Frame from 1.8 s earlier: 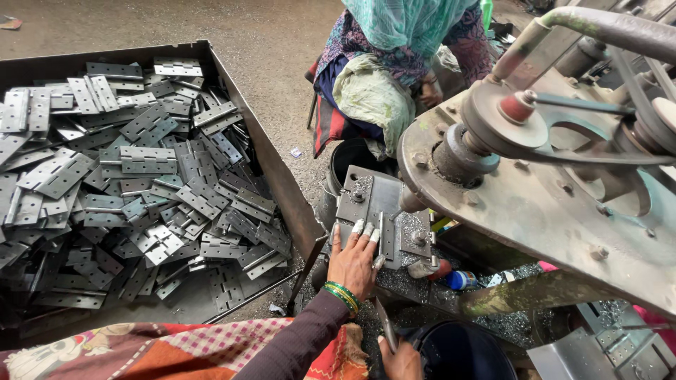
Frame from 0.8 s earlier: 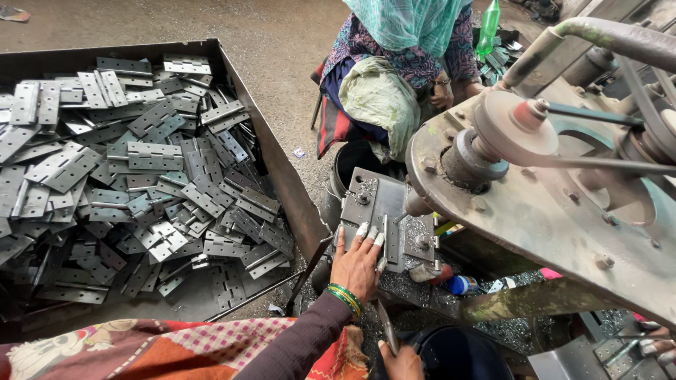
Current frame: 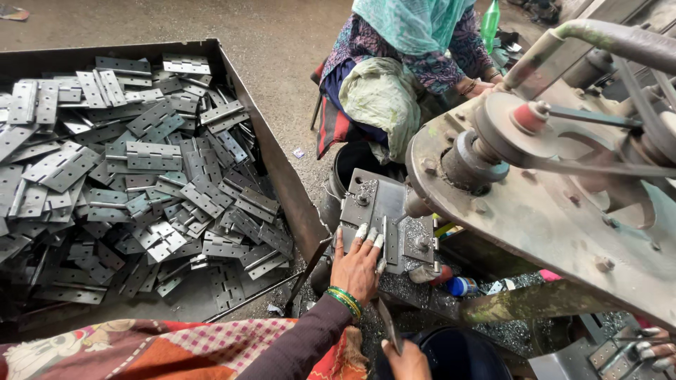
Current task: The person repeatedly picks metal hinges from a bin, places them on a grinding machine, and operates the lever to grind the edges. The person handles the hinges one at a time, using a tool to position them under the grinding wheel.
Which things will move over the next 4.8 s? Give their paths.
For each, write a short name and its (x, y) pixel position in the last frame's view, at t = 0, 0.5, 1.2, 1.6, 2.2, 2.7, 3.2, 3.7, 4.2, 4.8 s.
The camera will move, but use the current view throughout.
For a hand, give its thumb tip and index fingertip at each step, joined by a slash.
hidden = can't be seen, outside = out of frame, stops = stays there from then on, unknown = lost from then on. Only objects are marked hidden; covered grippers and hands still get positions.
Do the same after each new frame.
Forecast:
left hand: (378, 267)/(377, 237) (380, 268)/(379, 236) (383, 264)/(381, 239) (379, 270)/(378, 239) (378, 267)/(378, 238) (375, 268)/(377, 239) (378, 265)/(382, 237) (377, 260)/(375, 234) (377, 255)/(378, 232) (377, 252)/(378, 235)

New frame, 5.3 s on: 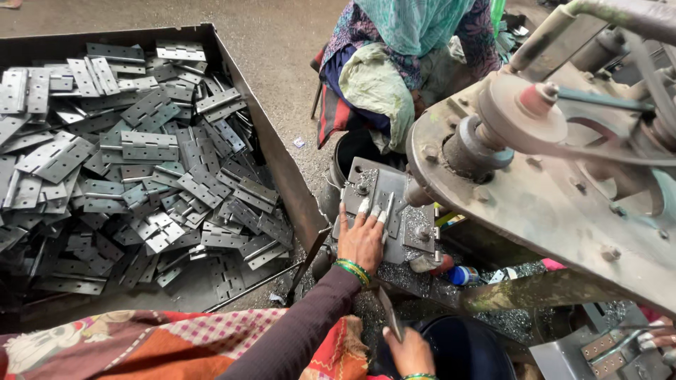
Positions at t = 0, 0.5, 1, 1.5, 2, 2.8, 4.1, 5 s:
steel butt hinge: (387, 215) (388, 208) (391, 197) (388, 199) (389, 197) (389, 198) (391, 200) (385, 239)
left hand: (373, 236)/(378, 219) (377, 224)/(383, 205) (381, 216)/(382, 203) (375, 218)/(378, 206) (380, 218)/(381, 204) (379, 217)/(381, 202) (381, 220)/(382, 206) (383, 273)/(379, 246)

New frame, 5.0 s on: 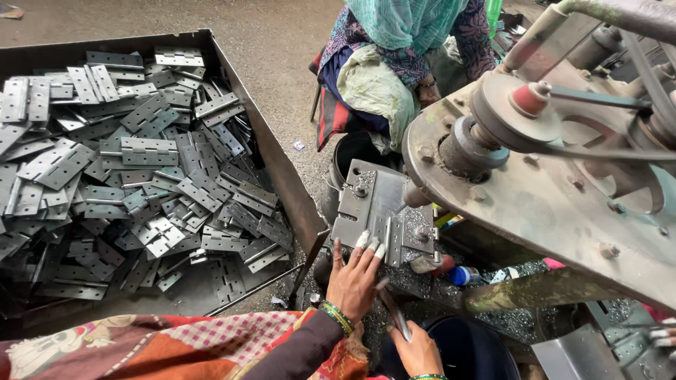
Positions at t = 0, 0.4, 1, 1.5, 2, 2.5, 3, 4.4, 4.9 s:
steel butt hinge: (386, 241) (384, 251) (398, 233) (382, 235) (384, 238) (384, 230) (386, 228) (386, 220) (386, 216)
left hand: (384, 274)/(379, 247) (383, 260)/(383, 247) (396, 266)/(389, 243) (386, 262)/(374, 237) (394, 263)/(375, 236) (382, 255)/(379, 224) (382, 257)/(380, 229) (375, 240)/(379, 222) (374, 237)/(377, 217)

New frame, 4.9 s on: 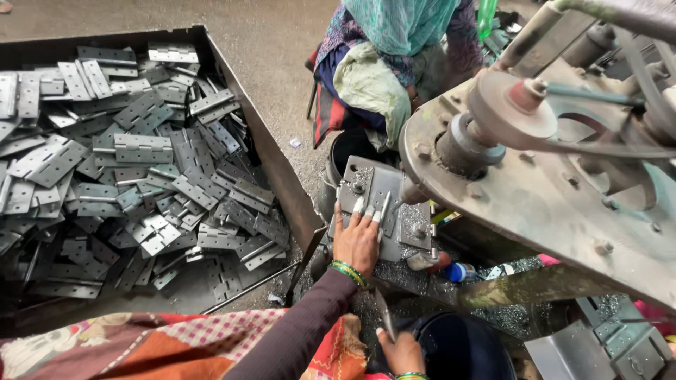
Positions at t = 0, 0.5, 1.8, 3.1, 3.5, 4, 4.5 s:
steel butt hinge: (383, 213) (385, 202) (384, 206) (384, 209) (386, 202) (383, 203) (384, 197)
left hand: (371, 235)/(374, 215) (376, 221)/(378, 201) (371, 232)/(377, 212) (374, 227)/(379, 212) (376, 222)/(378, 217) (371, 223)/(375, 212) (372, 218)/(375, 212)

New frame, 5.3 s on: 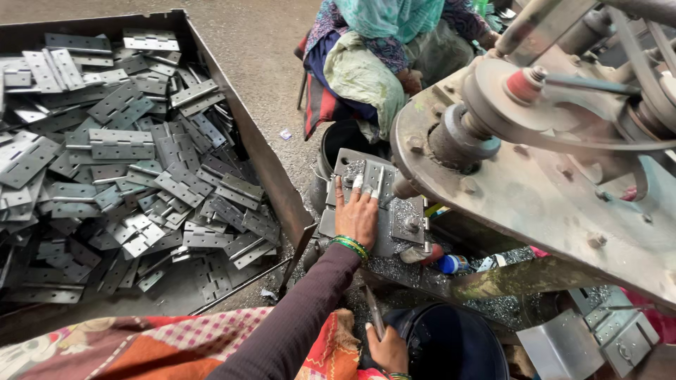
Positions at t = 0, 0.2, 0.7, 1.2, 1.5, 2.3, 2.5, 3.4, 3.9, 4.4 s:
steel butt hinge: (249, 249) (249, 249) (249, 249) (249, 249) (251, 247) (250, 246) (285, 238) (371, 223) stops
metal machine lever: (375, 312) (374, 312) (387, 300) (385, 292) (386, 294) (383, 299) (385, 300) (385, 301) (379, 307) (374, 310)
left hand: (365, 210)/(371, 200) (366, 207)/(370, 201) (374, 209)/(369, 193) (292, 267)/(304, 252) (244, 270)/(242, 240) (242, 248)/(238, 240) (283, 241)/(283, 229) (380, 240)/(368, 207) (373, 244)/(368, 213) (364, 252)/(363, 225)
right hand: (370, 320)/(383, 333) (365, 317)/(379, 329) (388, 316)/(400, 323) (384, 308)/(396, 312) (384, 312)/(396, 317) (381, 315)/(394, 320) (381, 315)/(395, 320) (381, 320)/(390, 324) (372, 321)/(383, 325) (370, 317)/(385, 326)

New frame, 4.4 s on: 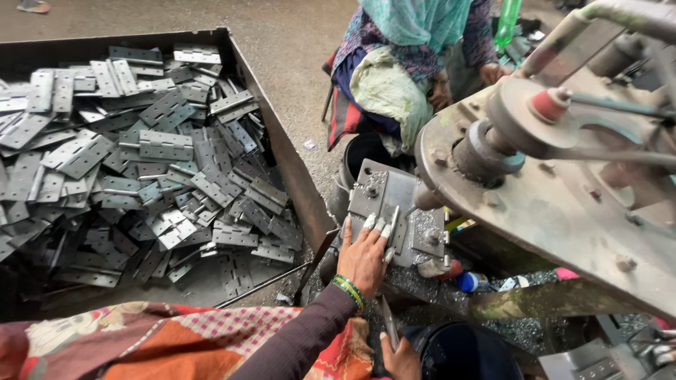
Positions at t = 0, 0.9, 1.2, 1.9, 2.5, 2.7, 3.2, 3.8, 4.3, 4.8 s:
steel butt hinge: (392, 229) (390, 226) (394, 219) (396, 208) stops
left hand: (382, 262)/(382, 236) (378, 252)/(382, 230) (388, 242)/(388, 220) (385, 232)/(385, 214) (384, 233)/(386, 215) (384, 234)/(388, 212) (383, 235)/(387, 215) (384, 239)/(388, 221) (384, 236)/(387, 219) (381, 237)/(385, 214)
right hand: (383, 328)/(398, 339) (383, 329)/(392, 339) (385, 329)/(398, 341) (386, 331)/(399, 343) (390, 335)/(399, 341) (389, 332)/(399, 337) (397, 333)/(404, 339) (394, 335)/(404, 341) stops

